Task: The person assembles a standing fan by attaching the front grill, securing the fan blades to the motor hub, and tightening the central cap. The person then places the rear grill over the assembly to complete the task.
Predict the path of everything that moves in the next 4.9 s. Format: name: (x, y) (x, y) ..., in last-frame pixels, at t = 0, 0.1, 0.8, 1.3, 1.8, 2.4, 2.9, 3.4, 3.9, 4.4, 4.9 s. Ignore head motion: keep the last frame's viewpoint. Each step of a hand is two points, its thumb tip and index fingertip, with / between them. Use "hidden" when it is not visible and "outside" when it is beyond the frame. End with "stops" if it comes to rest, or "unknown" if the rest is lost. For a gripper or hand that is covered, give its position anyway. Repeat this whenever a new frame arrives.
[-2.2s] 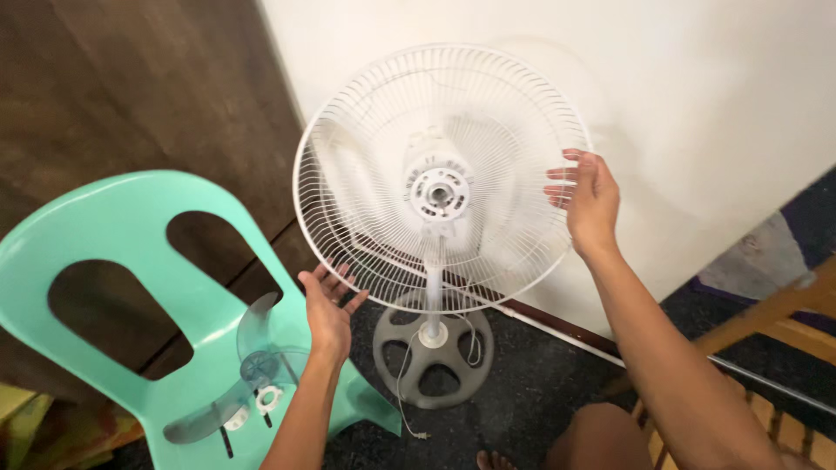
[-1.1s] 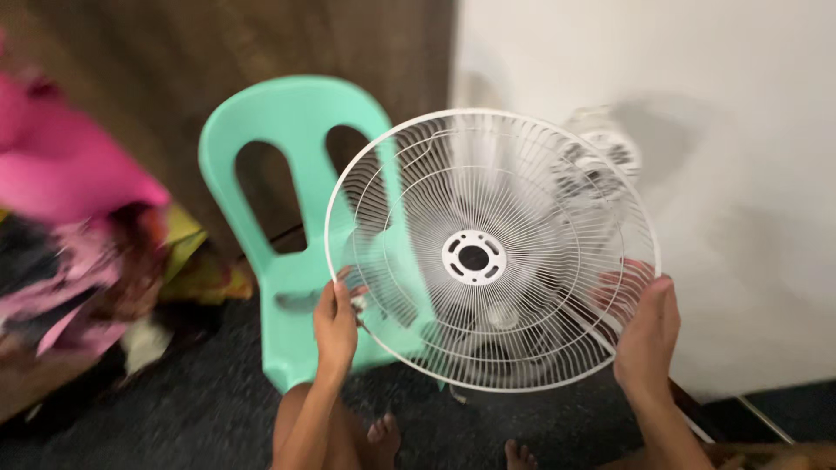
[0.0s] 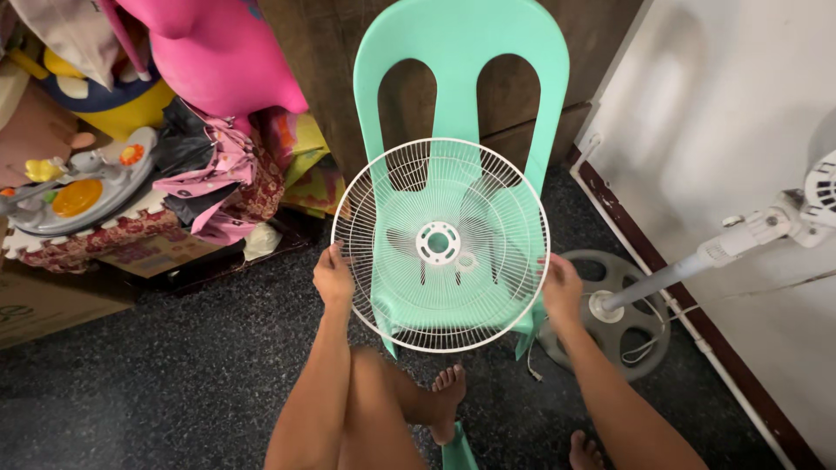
white wire fan grill: (439, 243) (440, 246) (427, 198) (463, 237) (469, 224) (446, 220) (465, 258) (460, 261) (451, 260) (402, 180) (413, 108)
translucent blue fan blade: (473, 236) (473, 236) (502, 263) (495, 257) (489, 251) (622, 346) (493, 275) (463, 253) (455, 258) (621, 280) (500, 264)
left hand: (334, 245)/(340, 243) (334, 245)/(341, 243) (340, 241)/(357, 239) (384, 245)/(397, 259) (366, 237)/(381, 248) (337, 242)/(350, 253) (367, 240)/(369, 253) (362, 238)/(364, 253) (356, 240)/(357, 243) (301, 218)/(296, 209) (273, 221)/(261, 215)
right hand: (545, 263)/(545, 254) (540, 267)/(544, 254) (557, 289)/(552, 296) (528, 292)/(527, 287) (470, 267)/(476, 247) (631, 377)/(657, 324) (502, 303)/(513, 254) (470, 277)/(478, 236) (458, 283)/(462, 237) (591, 294)/(642, 259) (488, 283)/(510, 244)

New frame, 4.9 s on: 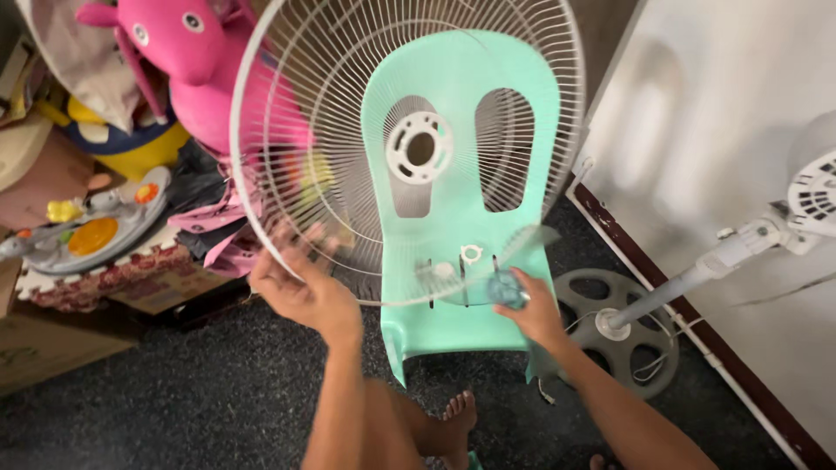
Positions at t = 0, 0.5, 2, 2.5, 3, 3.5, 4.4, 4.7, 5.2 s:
white wire fan grill: (417, 145) (514, 206) outside outside outside outside outside outside outside
translucent blue fan blade: (504, 289) (475, 284) stops
left hand: (289, 252)/(278, 246) (371, 265)/(369, 259) (654, 179)/(647, 170) (639, 192)/(636, 183) (644, 197)/(642, 190) (651, 200)/(650, 192) (828, 274)/outside (804, 277)/(824, 225) (663, 320)/(686, 289)
right hand: (493, 309)/(513, 269) (538, 274)/(544, 252) outside outside outside outside outside outside outside

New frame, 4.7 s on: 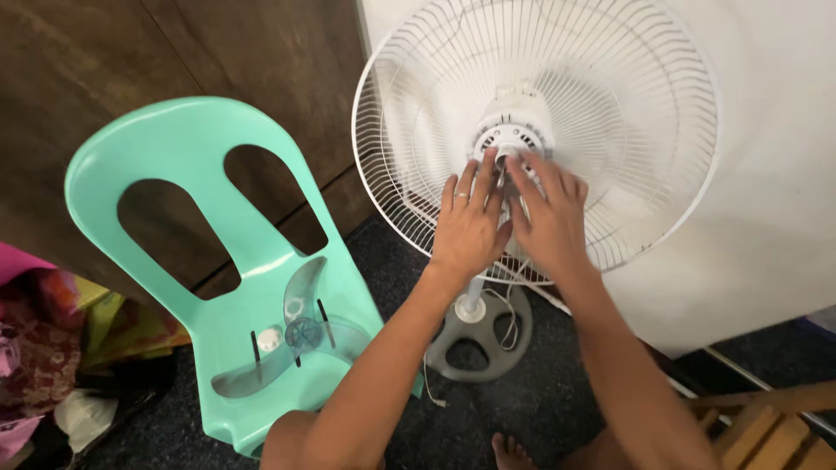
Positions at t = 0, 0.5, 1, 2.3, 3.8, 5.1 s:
white wire fan grill: (520, 141) (505, 160) (502, 159) (523, 147) stops
white ring lock nut: (294, 307) (294, 307) (294, 307) (361, 246) (519, 174) (514, 172)
left hand: (506, 230)/(497, 186) (438, 308)/(441, 275) (269, 361)/(259, 340) (375, 268)/(339, 238) (517, 201)/(518, 153) (517, 200)/(509, 151)
right hand: (514, 204)/(511, 163) (508, 185)/(501, 170) (508, 189)/(501, 170) (523, 185)/(541, 144) (530, 197)/(528, 153) (526, 190)/(522, 157)

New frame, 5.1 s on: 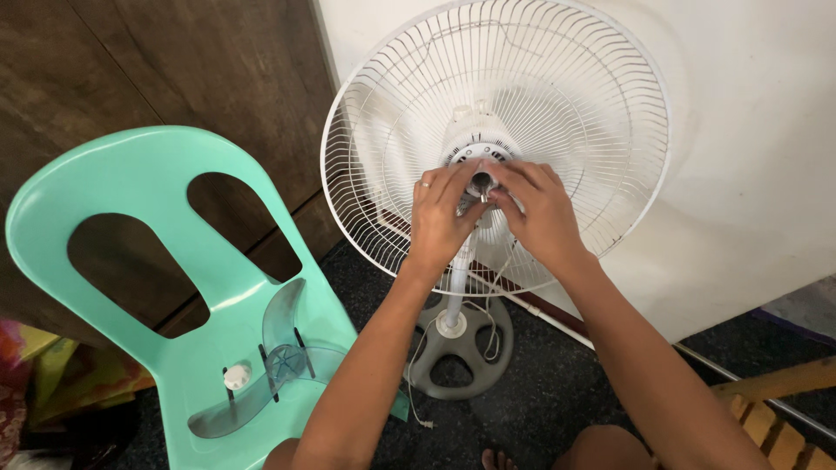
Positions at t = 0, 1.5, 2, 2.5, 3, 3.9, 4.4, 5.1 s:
left hand: (486, 207)/(476, 161) (503, 248)/(498, 203) stops
right hand: (494, 196)/(488, 166) (501, 199)/(480, 168) (500, 201)/(479, 172) (496, 199)/(482, 164) (497, 204)/(483, 168) (473, 198)/(492, 152) (500, 205)/(512, 201) (502, 201)/(500, 167)

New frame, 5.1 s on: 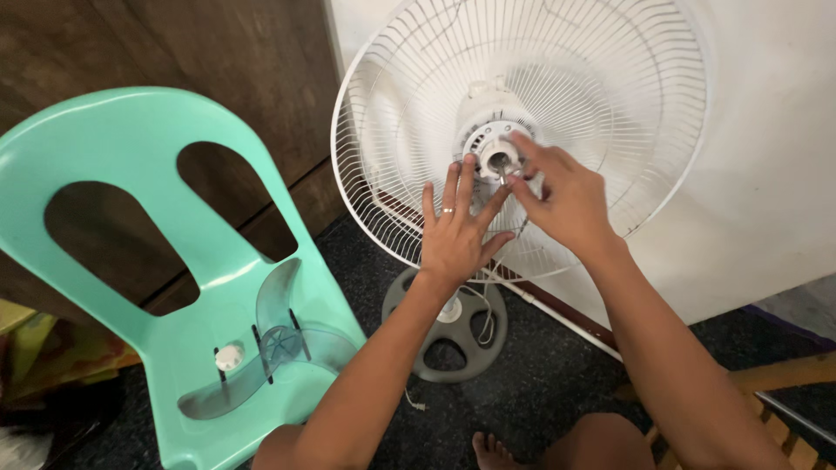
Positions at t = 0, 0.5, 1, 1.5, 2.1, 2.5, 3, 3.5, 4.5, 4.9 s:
left hand: (515, 236)/(511, 185) (519, 238)/(509, 187) (523, 244)/(506, 190) (518, 242)/(504, 193) (518, 243)/(506, 189) (520, 240)/(507, 187) (516, 236)/(504, 188) (514, 237)/(503, 190) (492, 179)/(497, 134) (487, 179)/(489, 158)
right hand: (517, 184)/(517, 147) (511, 189)/(514, 154) (512, 187)/(513, 147) (506, 191)/(514, 175) (511, 190)/(512, 142) (508, 186)/(517, 173) (505, 202)/(506, 180) (492, 174)/(502, 134) (520, 175)/(522, 151) (515, 174)/(530, 142)

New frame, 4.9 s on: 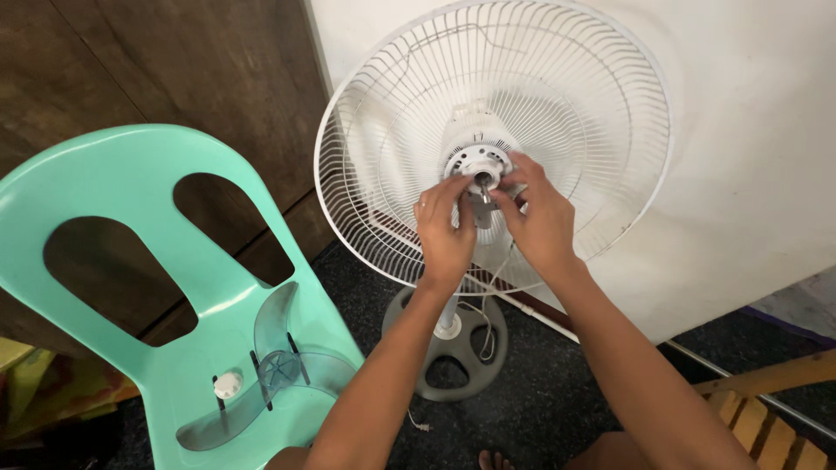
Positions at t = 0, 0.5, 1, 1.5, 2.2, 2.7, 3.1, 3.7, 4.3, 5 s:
left hand: (468, 199)/(468, 178) (493, 211)/(468, 172) (506, 193)/(478, 165) (503, 189)/(487, 157) (471, 195)/(482, 161) (498, 189)/(478, 153) (494, 189)/(503, 161) (511, 181)/(467, 168) (474, 201)/(501, 168) (487, 202)/(500, 164)
right hand: (494, 193)/(507, 162) (541, 163)/(607, 130) (644, 151)/(623, 165) (640, 152)/(619, 167) (636, 155)/(617, 169) (637, 153)/(621, 167) (638, 153)/(619, 168) (633, 156)/(622, 167) (563, 229)/(571, 232) (563, 233)/(575, 234)

